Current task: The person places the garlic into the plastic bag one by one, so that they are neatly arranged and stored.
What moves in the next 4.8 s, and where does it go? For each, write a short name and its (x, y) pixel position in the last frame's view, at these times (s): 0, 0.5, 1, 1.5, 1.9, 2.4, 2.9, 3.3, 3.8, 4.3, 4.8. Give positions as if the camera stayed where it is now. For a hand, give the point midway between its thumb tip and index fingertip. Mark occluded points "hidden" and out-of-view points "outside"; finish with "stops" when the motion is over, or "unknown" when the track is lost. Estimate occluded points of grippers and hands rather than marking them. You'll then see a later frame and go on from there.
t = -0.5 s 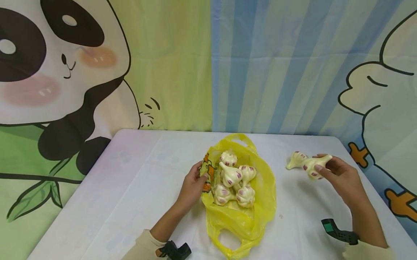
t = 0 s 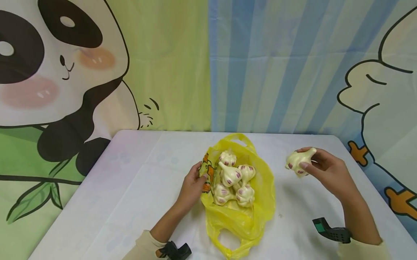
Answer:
white garlic bulb with purple streaks: (299, 162) (278, 159) (245, 165) (236, 166) (232, 169) (233, 167) (238, 169) (240, 172) stops
right hand: (299, 158) (276, 154) (243, 160) (234, 162) (229, 166) (232, 168) (232, 167) (232, 164) (232, 160) (241, 148) (259, 145)

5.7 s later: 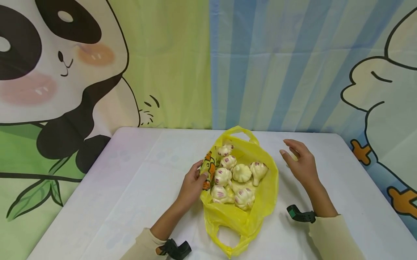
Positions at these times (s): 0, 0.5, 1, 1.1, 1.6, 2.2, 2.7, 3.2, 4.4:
white garlic bulb with purple streaks: (299, 158) (299, 158) (300, 157) (297, 157) (295, 159) (291, 156) (291, 150) (287, 141) (240, 145)
right hand: (282, 146) (300, 142) (300, 148) (298, 150) (294, 152) (290, 150) (290, 144) (285, 135) (238, 141)

